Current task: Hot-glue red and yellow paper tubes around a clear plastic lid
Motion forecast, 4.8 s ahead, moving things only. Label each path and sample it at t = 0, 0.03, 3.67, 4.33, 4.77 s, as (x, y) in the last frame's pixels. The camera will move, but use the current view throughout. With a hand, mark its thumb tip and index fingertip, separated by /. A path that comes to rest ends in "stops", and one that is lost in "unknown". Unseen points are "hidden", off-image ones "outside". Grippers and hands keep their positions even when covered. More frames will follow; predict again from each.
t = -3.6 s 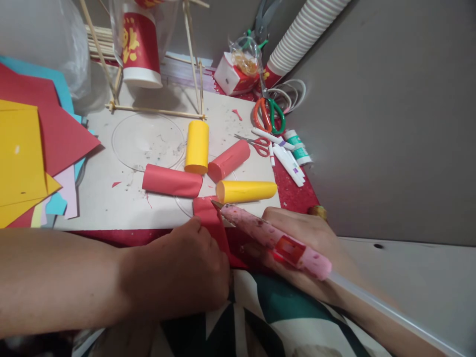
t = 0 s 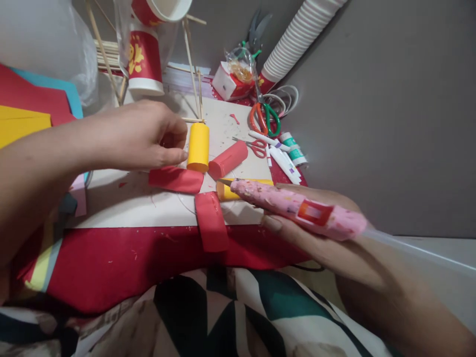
pink hot glue gun: (299, 207) (294, 206) hidden (247, 148) (243, 149)
left hand: (193, 150)/(166, 161) (189, 150)/(165, 158) (180, 180)/(172, 179) (180, 161)/(182, 162) (182, 151)/(201, 145)

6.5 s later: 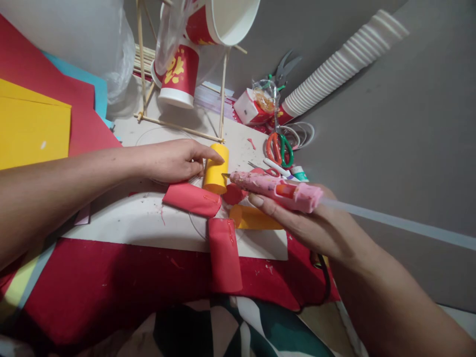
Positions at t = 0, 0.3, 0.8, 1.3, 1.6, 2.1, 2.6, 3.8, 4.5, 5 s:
pink hot glue gun: (277, 188) (278, 195) (282, 203) (274, 185) (279, 197) (310, 226) (330, 245) (298, 233) (316, 236) (333, 256)
clear round plastic lid: (158, 152) (158, 152) (158, 152) (158, 152) (158, 152) (158, 152) (160, 141) (106, 94) (253, 174) hidden
left hand: (203, 167)/(221, 163) (203, 168)/(221, 164) (203, 168)/(221, 165) (204, 169)/(222, 165) (205, 169)/(221, 165) (205, 153)/(214, 145) (149, 131)/(148, 123) (9, 46)/(8, 12) (214, 158)/(225, 110) unknown
right hand: (248, 196)/(231, 179) (251, 200)/(233, 181) (253, 209)/(235, 190) (247, 194)/(231, 177) (249, 203)/(232, 183) unknown

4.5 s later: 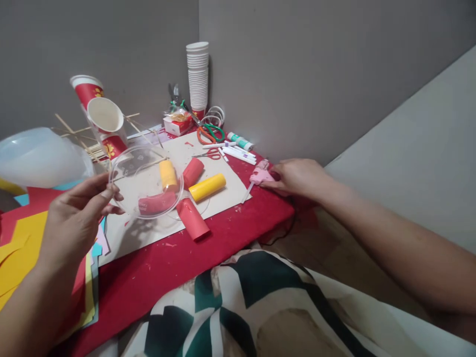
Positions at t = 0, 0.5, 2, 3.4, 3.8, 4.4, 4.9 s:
clear round plastic lid: (147, 181) hidden (191, 182) (189, 192) stops
right hand: (260, 184)/(277, 183) (237, 161)/(240, 165) (207, 175)/(203, 156) (207, 190)/(204, 175) stops

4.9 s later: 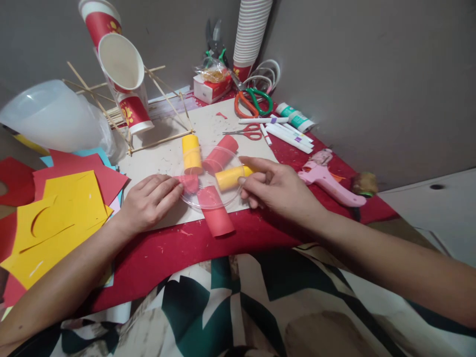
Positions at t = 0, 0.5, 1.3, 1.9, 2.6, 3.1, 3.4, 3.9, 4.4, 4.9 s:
left hand: (174, 197)/(186, 189) (175, 196)/(185, 189) (164, 190)/(180, 174) (204, 182)/(198, 152) (196, 168)/(193, 138) (203, 191)/(200, 158) unknown
right hand: (239, 180)/(235, 159) (238, 181)/(235, 159) (253, 159)/(250, 134) (213, 184)/(213, 152) (215, 177)/(211, 140) (207, 194)/(203, 162) (207, 195)/(202, 163) (230, 183)/(218, 155) (224, 195)/(215, 171) (240, 188)/(227, 155)

